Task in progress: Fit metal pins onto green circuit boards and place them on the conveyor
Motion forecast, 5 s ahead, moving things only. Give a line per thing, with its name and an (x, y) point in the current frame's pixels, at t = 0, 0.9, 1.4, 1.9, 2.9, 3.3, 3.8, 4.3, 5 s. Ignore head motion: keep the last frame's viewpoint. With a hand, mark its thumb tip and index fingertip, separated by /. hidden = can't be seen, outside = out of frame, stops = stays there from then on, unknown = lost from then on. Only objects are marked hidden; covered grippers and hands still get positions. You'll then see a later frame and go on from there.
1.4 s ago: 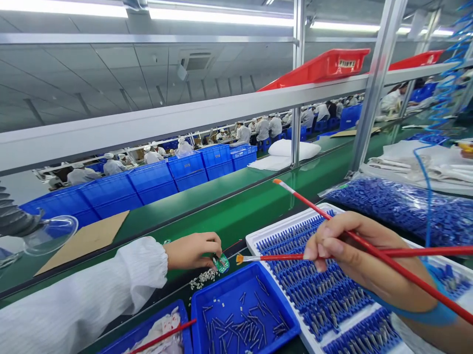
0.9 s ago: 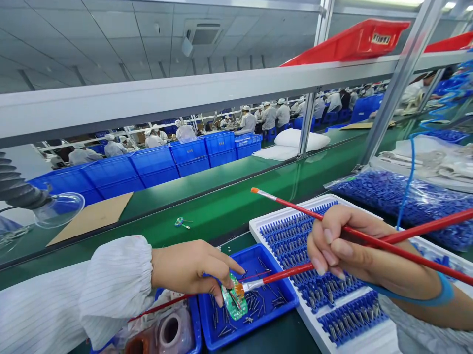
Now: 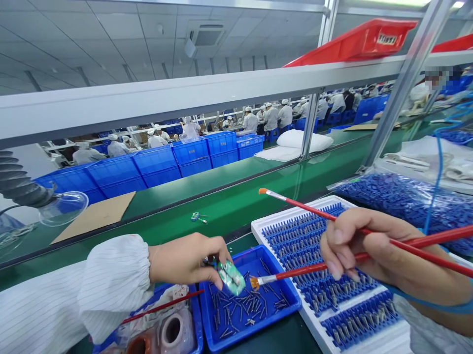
green circuit board: (231, 276) (213, 239) (80, 288) (34, 344) (67, 327) (74, 325) (87, 322) (93, 319) (122, 318)
thin red paintbrush: (370, 234) (322, 272) (177, 271) (135, 337) outside outside outside outside outside
wide red paintbrush: (358, 258) (331, 271) (162, 319) outside outside outside outside outside outside
left hand: (222, 283)/(219, 264) (208, 248)/(204, 230) (62, 306)/(54, 287) outside/(1, 353) outside/(39, 334) outside/(47, 331) (59, 351)/(62, 327) (67, 348)/(70, 324) (90, 349)/(100, 321)
right hand: (365, 239)/(341, 246) (282, 258)/(277, 285) (111, 316)/(150, 316) (120, 348)/outside outside outside outside outside outside

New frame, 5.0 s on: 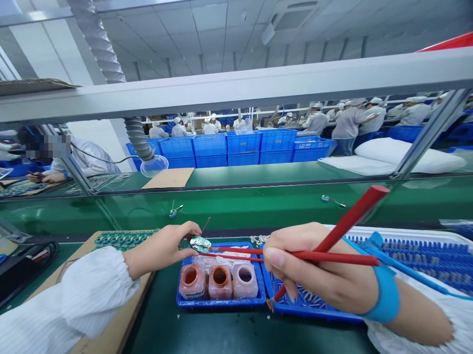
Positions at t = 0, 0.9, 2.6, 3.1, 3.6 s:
green circuit board: (200, 245) (214, 212) stops
green circuit board: (174, 211) (186, 211) (203, 219) (208, 228) (213, 235)
thin red paintbrush: (288, 256) hidden (298, 242) (311, 212) (323, 186)
wide red paintbrush: (325, 246) hidden (323, 261) (321, 241) (319, 226)
left hand: (193, 250)/(199, 237) (196, 205)/(195, 202) (208, 223)/(204, 214) (212, 234)/(210, 218) (210, 234)/(215, 218)

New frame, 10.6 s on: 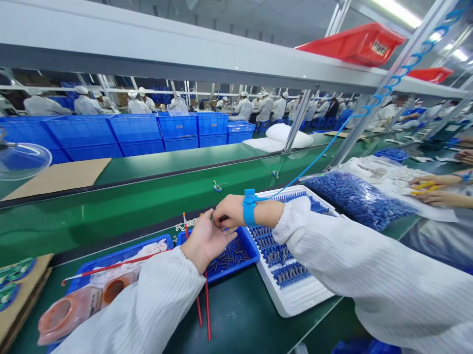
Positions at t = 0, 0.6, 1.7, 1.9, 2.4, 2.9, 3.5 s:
left hand: (217, 209)/(227, 209) (210, 215)/(215, 207) (215, 222)/(215, 226) (216, 225)/(216, 228) (224, 227)/(228, 226) (220, 230)/(228, 233) (222, 232)/(225, 239)
right hand: (224, 224)/(220, 227) (220, 221)/(205, 220) (223, 222)/(217, 219) (222, 225)/(218, 222) (222, 226)/(222, 224) (226, 225)/(218, 219) (228, 236)/(223, 225)

